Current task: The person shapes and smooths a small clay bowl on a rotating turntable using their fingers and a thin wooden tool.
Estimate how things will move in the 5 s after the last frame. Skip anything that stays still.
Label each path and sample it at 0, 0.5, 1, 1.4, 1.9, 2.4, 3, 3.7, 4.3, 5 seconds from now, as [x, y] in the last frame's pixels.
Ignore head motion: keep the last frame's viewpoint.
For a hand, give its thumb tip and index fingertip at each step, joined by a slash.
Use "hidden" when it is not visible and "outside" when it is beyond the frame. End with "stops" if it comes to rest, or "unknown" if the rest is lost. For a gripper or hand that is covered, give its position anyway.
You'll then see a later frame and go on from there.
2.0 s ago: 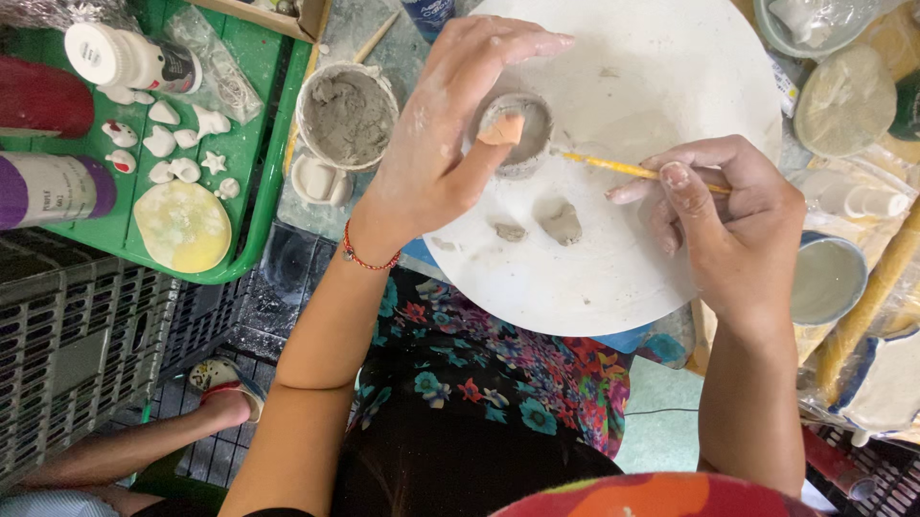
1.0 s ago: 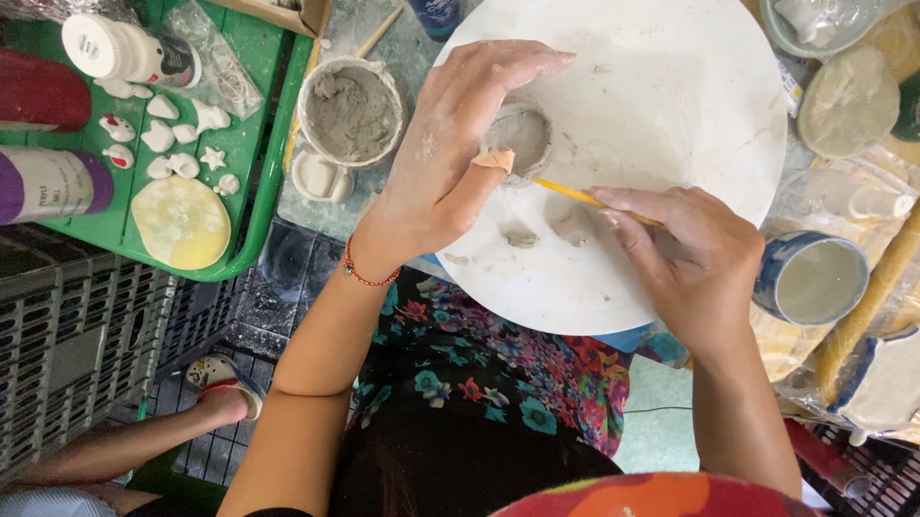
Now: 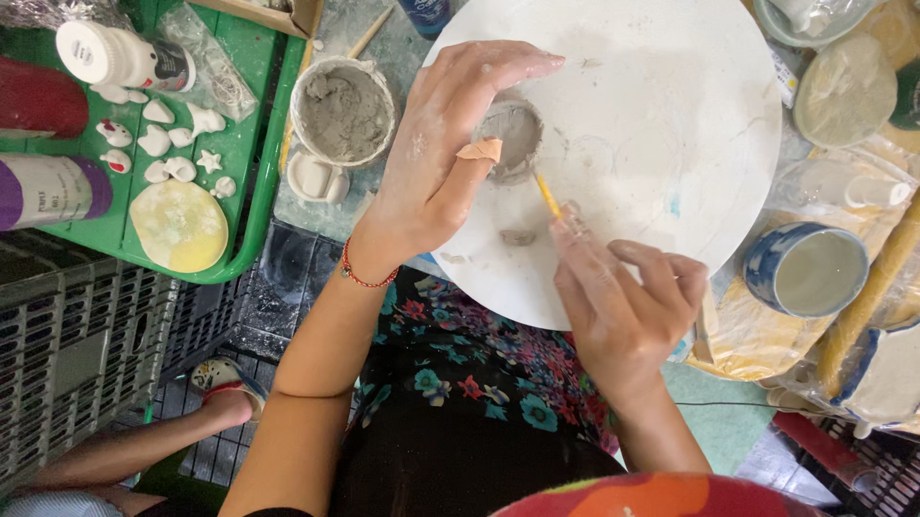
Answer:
thin yellow wooden tool: [555, 213] [548, 217] [609, 254] [616, 256] [642, 273] [635, 259] [641, 281] [648, 278] [647, 313] [639, 283]
left hand: [499, 146]/[538, 74] [500, 144]/[538, 75] [446, 191]/[519, 141] [460, 221]/[576, 236] [455, 213]/[598, 208] [487, 229]/[616, 254] [478, 231]/[609, 242] [503, 246]/[623, 278] [510, 242]/[637, 271] [521, 254]/[642, 294]
right hand: [568, 251]/[565, 229] [553, 254]/[559, 234] [635, 284]/[632, 260] [645, 282]/[635, 259] [667, 300]/[662, 289] [641, 285]/[666, 274] [660, 307]/[680, 303] [661, 297]/[687, 296] [666, 319]/[673, 309] [662, 294]/[660, 280]

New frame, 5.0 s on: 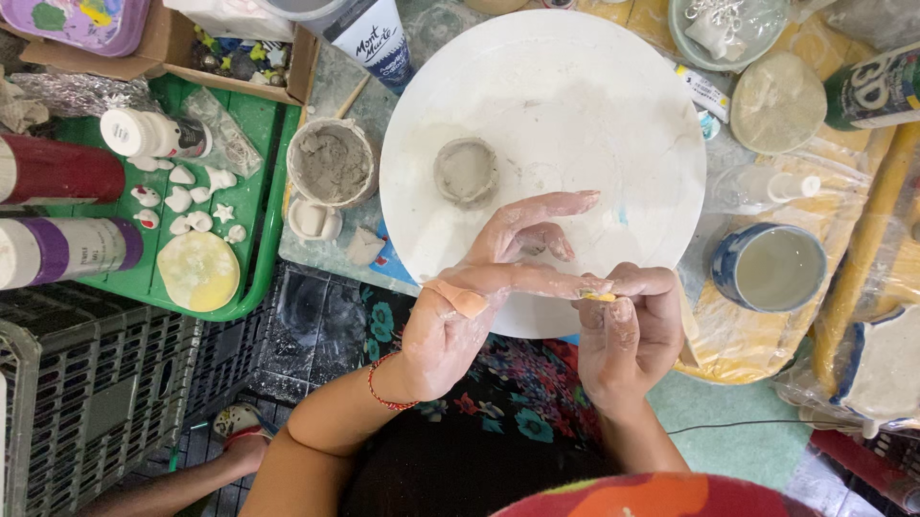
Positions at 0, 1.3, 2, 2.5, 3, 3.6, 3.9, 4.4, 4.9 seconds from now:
thin yellow wooden tool: [601, 296] [625, 308] [621, 300] [643, 303] [633, 301] [630, 290] [618, 290] [612, 307] [627, 289]
left hand: [464, 272]/[581, 301] [467, 273]/[577, 313] [469, 272]/[578, 301] [475, 273]/[583, 281] [475, 304]/[589, 293] [490, 307]/[591, 283] [487, 302]/[585, 279] [490, 293]/[597, 269] [481, 277]/[610, 279]
right hand: [621, 304]/[620, 292] [643, 326]/[651, 313] [633, 318]/[646, 305] [653, 319]/[677, 322] [650, 318]/[672, 316] [648, 322]/[667, 316] [629, 320]/[650, 314] [641, 327]/[655, 313] [646, 311]/[656, 301]

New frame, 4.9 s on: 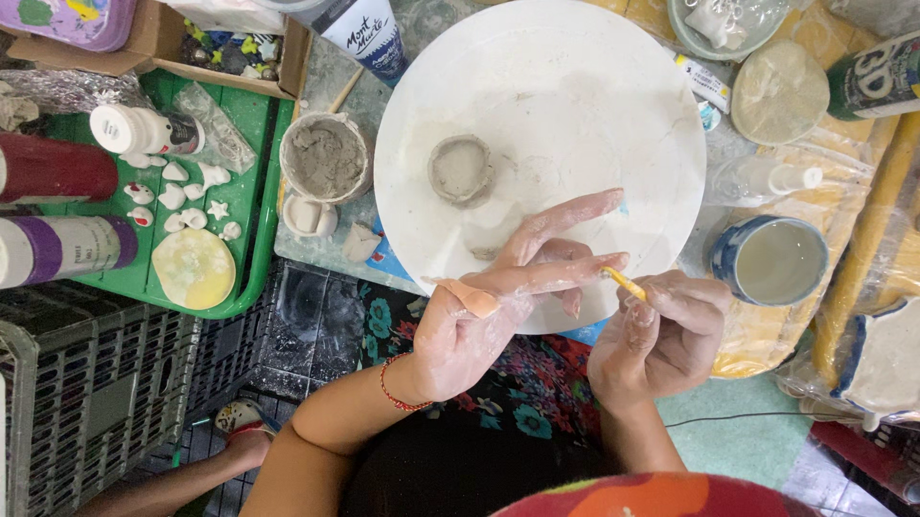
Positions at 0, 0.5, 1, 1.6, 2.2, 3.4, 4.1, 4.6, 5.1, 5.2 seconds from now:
thin yellow wooden tool: [627, 284] [629, 284] [618, 273] [590, 245] [572, 205] [494, 154] [529, 149] [515, 146] stops
round white turntable: [539, 165] [539, 165] [539, 165] [539, 165] [543, 162] [510, 169] [514, 172] [517, 172] stops
small grey clay bowl: [461, 168] [461, 168] [461, 168] [461, 168] [461, 168] [446, 108] [455, 103] [460, 105] stops
left hand: [472, 274]/[606, 274] [470, 276]/[602, 281] [460, 278]/[574, 269] [436, 239]/[558, 229] [431, 159]/[401, 53] [406, 70]/[454, 14] [416, 60]/[469, 9] [423, 61]/[475, 10] stops
right hand: [646, 306]/[656, 296] [654, 305]/[666, 303] [654, 295]/[665, 298] [631, 259]/[640, 267] [594, 227]/[596, 208] [518, 171]/[514, 154] [549, 163]/[546, 143] [540, 158]/[537, 144] stops

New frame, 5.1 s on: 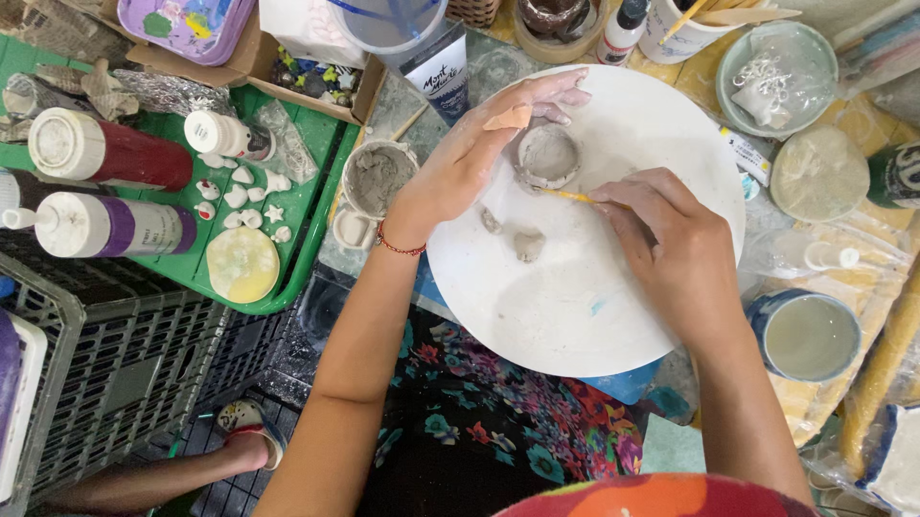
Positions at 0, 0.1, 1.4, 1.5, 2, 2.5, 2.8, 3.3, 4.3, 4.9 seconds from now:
thin yellow wooden tool: [582, 198] [584, 199] [660, 206] [657, 221] [653, 237] [647, 236] [641, 232] [629, 234] [597, 186] [590, 185]
left hand: [521, 118]/[571, 83] [521, 118]/[571, 83] [497, 190]/[619, 217] [505, 201]/[629, 232] [518, 235]/[638, 262] [512, 227]/[635, 258] [492, 207]/[624, 238] [502, 211]/[638, 242] [474, 133]/[511, 87] [465, 118]/[512, 73]
right hand: [606, 212]/[602, 194] [605, 210]/[603, 193] [664, 232]/[680, 223] [662, 243]/[681, 232] [658, 253]/[683, 251] [655, 252]/[675, 251] [656, 256]/[672, 252] [641, 251]/[660, 246] [615, 199]/[623, 183] [607, 199]/[613, 181]

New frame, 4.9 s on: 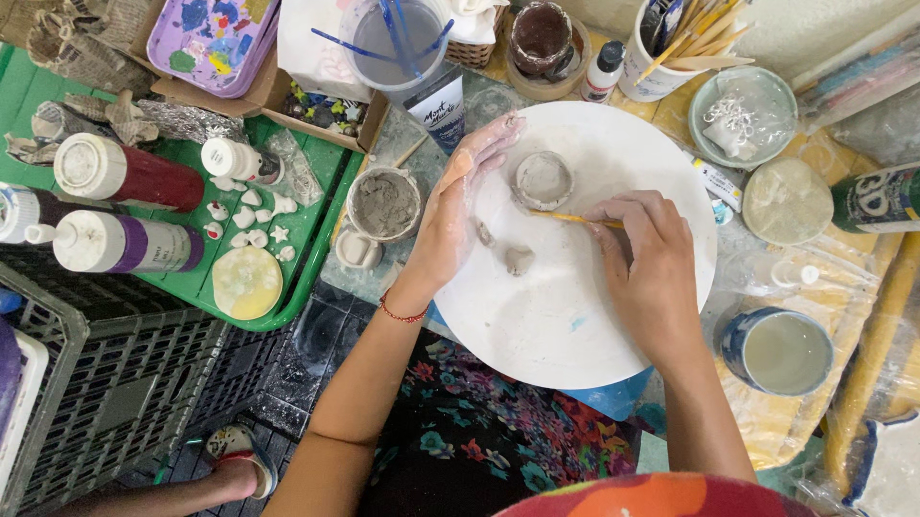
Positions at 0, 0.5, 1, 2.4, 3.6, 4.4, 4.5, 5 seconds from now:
thin yellow wooden tool: [578, 218] [583, 217] [586, 219] [612, 217] [613, 223] [620, 222] stops
small grey clay bowl: [542, 181] [543, 180] [545, 180] [562, 180] stops
left hand: [463, 157]/[506, 118] [462, 158]/[508, 122] [465, 156]/[511, 120] [475, 120]/[540, 101] [479, 114]/[543, 100] [478, 105]/[548, 94] stops
right hand: [594, 231]/[599, 215] [599, 228]/[606, 213] [602, 230]/[607, 216] [629, 228]/[636, 213] [628, 234]/[630, 219] [638, 229]/[641, 216] stops

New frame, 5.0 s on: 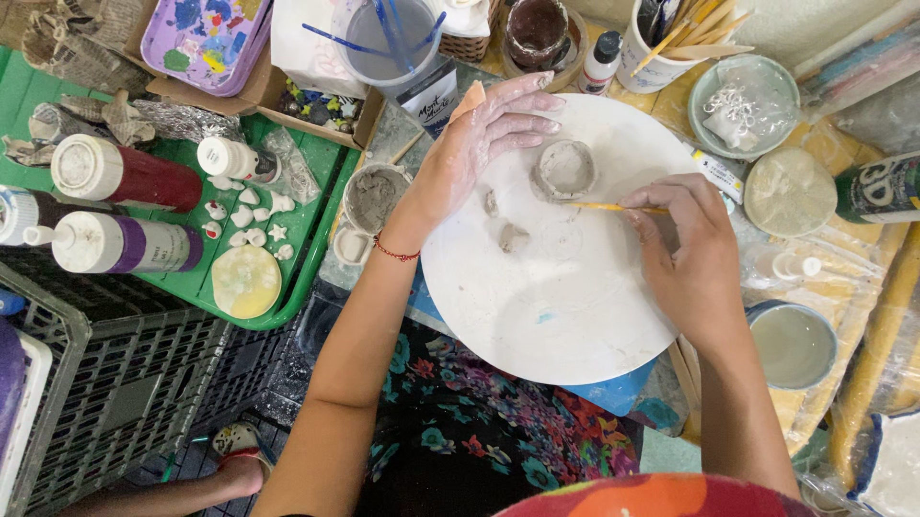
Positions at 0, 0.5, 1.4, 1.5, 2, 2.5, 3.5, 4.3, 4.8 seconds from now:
thin yellow wooden tool: [618, 207] [612, 205] [634, 223] [625, 225] [628, 218] [624, 221] [635, 246] [644, 253] [643, 251]
small grey clay bowl: [563, 169] [563, 169] [589, 172] [594, 173] [596, 173] [597, 174] [606, 182] [628, 198] [632, 203]
left hand: [473, 89]/[543, 80] [476, 92]/[541, 78] [480, 140]/[534, 117] [484, 135]/[536, 109] [484, 124]/[540, 111] [486, 125]/[542, 110] [507, 125]/[557, 108] [525, 174]/[549, 126] [530, 178]/[557, 130]
right hand: [631, 218]/[636, 204] [627, 217]/[632, 204] [648, 240]/[652, 223] [643, 242]/[646, 225] [647, 237]/[648, 220] [646, 242]/[649, 225] [657, 267]/[666, 250] [666, 277]/[671, 263] [670, 274]/[669, 258]

